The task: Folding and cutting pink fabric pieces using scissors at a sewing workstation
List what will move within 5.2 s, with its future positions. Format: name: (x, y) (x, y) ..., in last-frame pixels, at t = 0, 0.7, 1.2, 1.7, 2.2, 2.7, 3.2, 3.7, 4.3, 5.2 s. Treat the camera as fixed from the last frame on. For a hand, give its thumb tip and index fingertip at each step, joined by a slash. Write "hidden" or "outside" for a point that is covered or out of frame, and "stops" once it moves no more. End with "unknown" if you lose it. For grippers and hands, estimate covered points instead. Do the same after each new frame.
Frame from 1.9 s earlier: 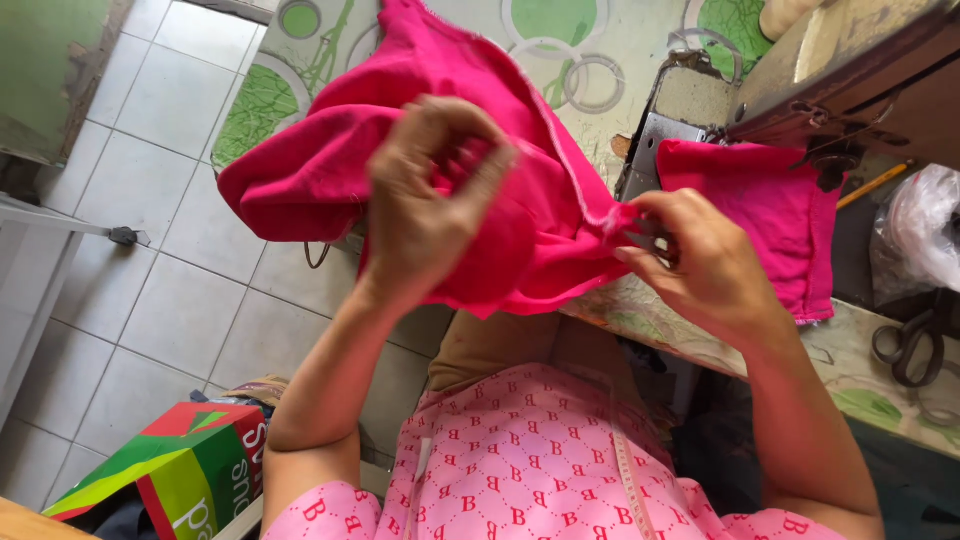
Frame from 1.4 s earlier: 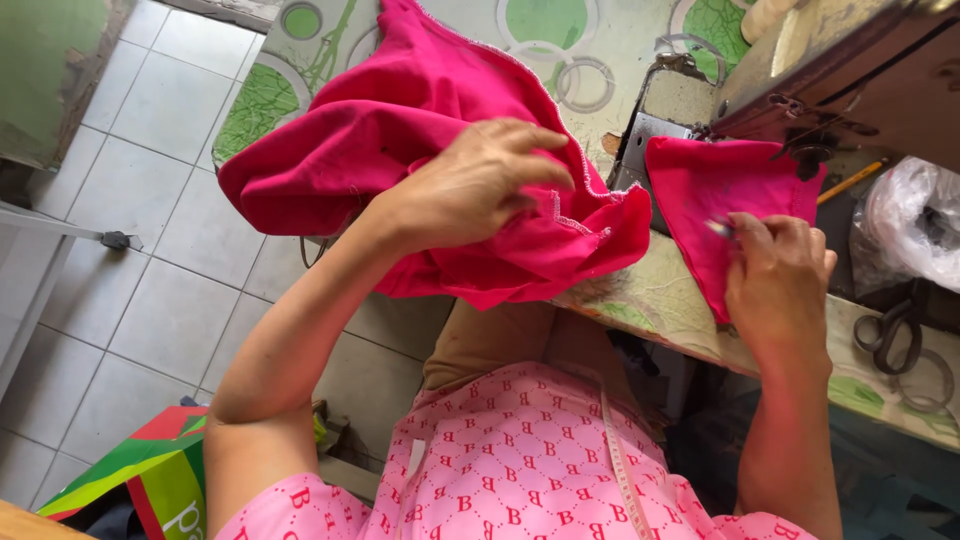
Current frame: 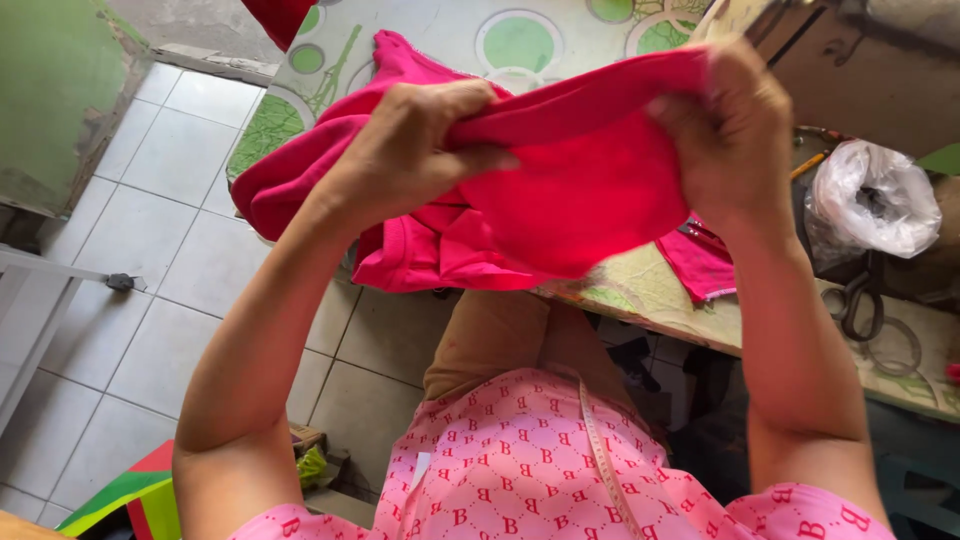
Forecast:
large pink garment: (367, 165) (367, 165) (435, 159) (379, 71) (422, 72) stops
pink sleeve piece: (585, 172) (679, 215) (818, 229) (582, 69) (563, 138) (569, 174) (568, 177) (579, 174) (584, 186) (617, 187)
left hand: (512, 166)/(523, 115) (548, 203)/(578, 176) (506, 286)/(511, 196) (488, 88)/(507, 45) (516, 145)/(522, 147) (561, 216)/(589, 189) (565, 267)/(563, 242) (546, 255)/(554, 243) (538, 269)/(547, 260) (529, 198)/(531, 192)
right hand: (657, 92)/(659, 81) (734, 109)/(736, 122) (903, 168)/(914, 154) (634, 36)/(629, 38) (578, 231)/(570, 202) (553, 295)/(556, 230) (624, 274)/(624, 242) (645, 257)/(635, 249) (640, 273)/(631, 258) (690, 248)/(708, 237)

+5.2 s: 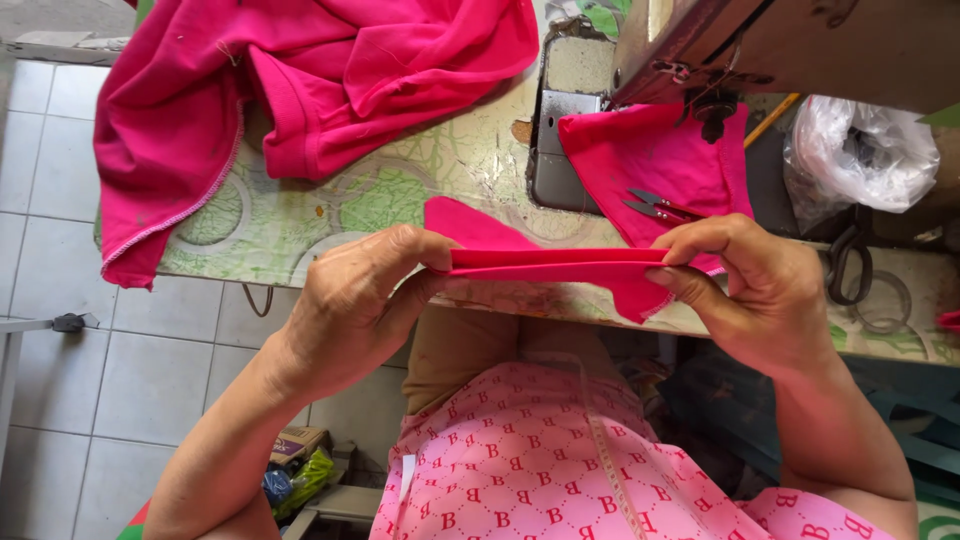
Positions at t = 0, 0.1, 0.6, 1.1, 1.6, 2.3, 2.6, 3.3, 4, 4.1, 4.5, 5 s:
pink sleeve piece: (547, 262) (548, 269) (494, 165) (481, 201) (494, 190) (510, 202) (539, 212) (528, 215) stops
pink sleeve piece: (667, 168) (667, 168) (667, 168) (667, 168) (667, 168) (667, 168) (667, 168) (667, 168) (675, 210) (689, 215) (718, 226) (567, 239)
red thread snips: (663, 208) (663, 208) (663, 208) (663, 208) (663, 208) (663, 208) (663, 208) (780, 219) (768, 258) (765, 267) stops
left hand: (444, 268)/(444, 262) (437, 264)/(439, 264) (408, 208)/(406, 214) (450, 285)/(438, 275) (540, 296)/(538, 227) (488, 140)/(485, 71) (551, 246)/(545, 154) (554, 178)/(541, 153) (629, 199)/(620, 213) (599, 186)/(603, 192) (593, 176)/(585, 177) (459, 170)/(472, 162)
right hand: (654, 275)/(673, 262) (658, 268)/(676, 253) (598, 264)/(594, 251) (536, 307)/(519, 289) (548, 319)/(525, 290) (551, 330)/(534, 293) (680, 225)/(679, 192) (777, 247)/(778, 229) (714, 164)/(694, 136) (754, 161)/(749, 149) (813, 205)/(863, 172) (541, 345)/(514, 325)

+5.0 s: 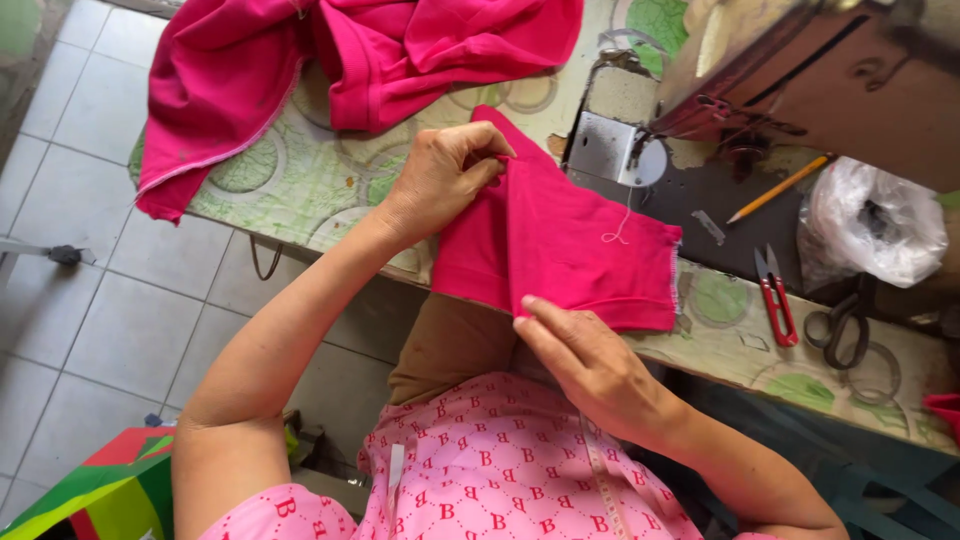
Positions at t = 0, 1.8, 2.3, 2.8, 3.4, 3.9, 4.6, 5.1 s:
pink sleeve piece: (473, 255) (760, 351) (595, 255) (564, 179) (552, 241) (657, 172) (596, 239) (585, 259)
pink sleeve piece: (585, 252) (484, 189) (457, 151) (457, 151) (457, 151) (457, 151) (477, 172) (435, 208)
left hand: (494, 169)/(508, 163) (522, 181)/(525, 109) (501, 242)/(516, 223) (486, 102)/(504, 103) (533, 237)/(514, 138) (500, 186)/(540, 178) (482, 254)/(491, 236) (426, 285)/(442, 273)
right hand: (542, 347)/(520, 322) (816, 409)/(825, 303) (699, 195)/(712, 171) (615, 316)/(592, 293) (550, 222)/(554, 158) (785, 189)/(792, 179) (551, 345)/(549, 289) (585, 337)/(548, 315)

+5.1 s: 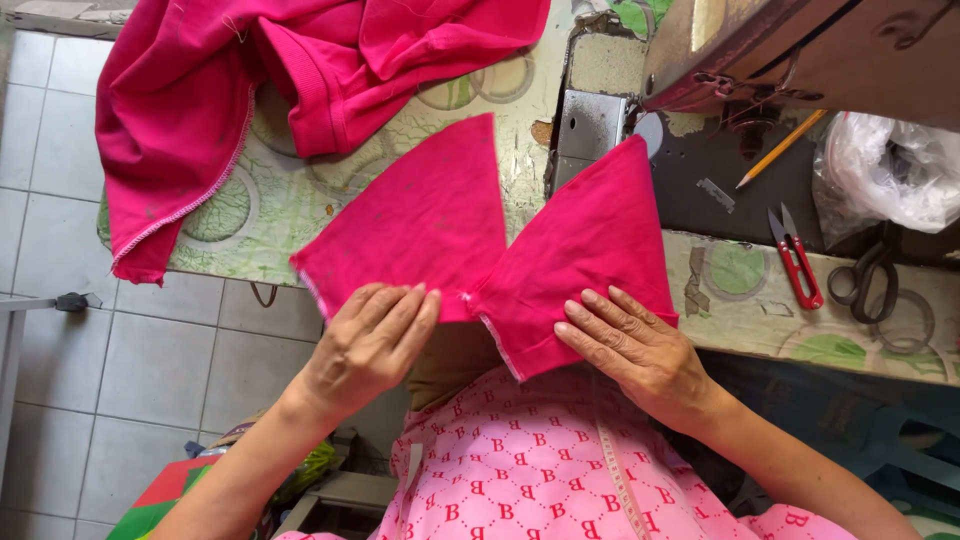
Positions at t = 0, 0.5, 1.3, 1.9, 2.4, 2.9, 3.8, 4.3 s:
pink sleeve piece: (585, 262) (473, 223) (428, 316) (428, 316) (428, 316) (428, 316) (449, 312) (449, 292)
pink sleeve piece: (420, 225) (351, 172) (481, 190) (479, 203) (475, 203) (481, 205) (488, 207) (486, 199)
left hand: (422, 316)/(437, 299) (336, 216)/(320, 198) (349, 193)/(359, 172) (405, 328)/(421, 301) (389, 299)/(394, 289) (385, 317)/(398, 306) (396, 314)/(405, 298) (393, 280)/(394, 273)
right hand: (597, 346)/(554, 327) (492, 304)/(439, 282) (552, 110)/(532, 127) (541, 272)/(525, 266) (550, 264)/(533, 257) (560, 273)/(541, 275) (554, 280)/(538, 273) (547, 280)/(543, 259)

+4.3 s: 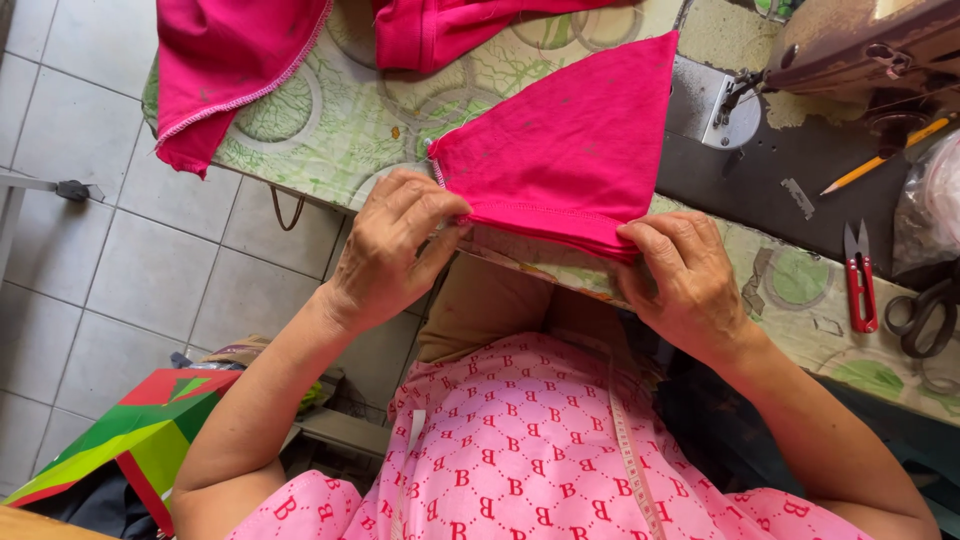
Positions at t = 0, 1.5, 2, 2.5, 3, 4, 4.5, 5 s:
pink sleeve piece: (562, 233) (619, 162) (631, 161) (629, 181) (616, 212) (578, 207) (569, 194) (555, 189)
pink sleeve piece: (570, 153) (590, 166) (593, 172) (595, 192) (599, 225) (582, 226) (585, 212) (580, 207)
left hand: (466, 217)/(470, 209) (503, 267)/(512, 264) (541, 292)/(522, 292) (629, 233)/(661, 159) (644, 251)/(673, 169) (498, 155)/(478, 112) (484, 142)/(453, 127) (427, 134)/(458, 119)
right hand: (618, 250)/(623, 227) (669, 242)/(664, 239) (687, 266)/(672, 253) (683, 251)/(673, 243) (699, 206)/(696, 187) (655, 181)/(661, 152) (673, 140)/(652, 129) (671, 138)/(646, 127)

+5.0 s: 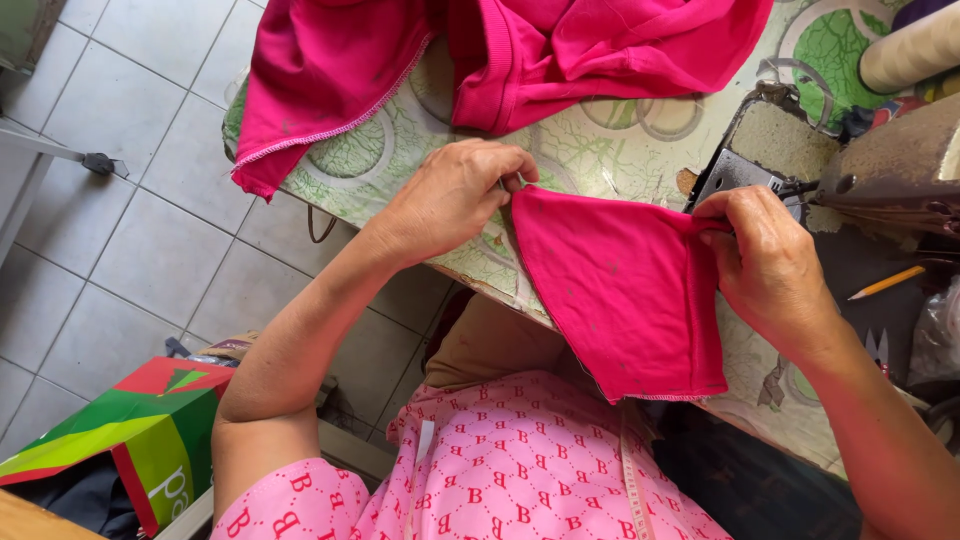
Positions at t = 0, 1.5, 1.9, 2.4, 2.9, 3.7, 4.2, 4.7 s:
pink sleeve piece: (630, 285) (634, 284) (636, 285) (633, 282) (638, 281) (630, 279) (625, 278) (632, 261)
pink sleeve piece: (630, 285) (634, 284) (636, 285) (633, 282) (638, 281) (630, 279) (625, 278) (632, 261)
left hand: (494, 195)/(527, 187) (535, 195)/(525, 184) (533, 201)/(519, 186) (534, 185)/(522, 182) (533, 179)/(518, 175) (556, 246)/(547, 188) (545, 192)/(537, 179) (545, 169)/(541, 166)
right hand: (723, 232)/(702, 220) (721, 222)/(705, 205) (721, 221)/(708, 207) (726, 223)/(708, 209) (726, 214)/(711, 201) (687, 214)/(693, 202) (663, 252)/(636, 212) (663, 227)/(641, 197)

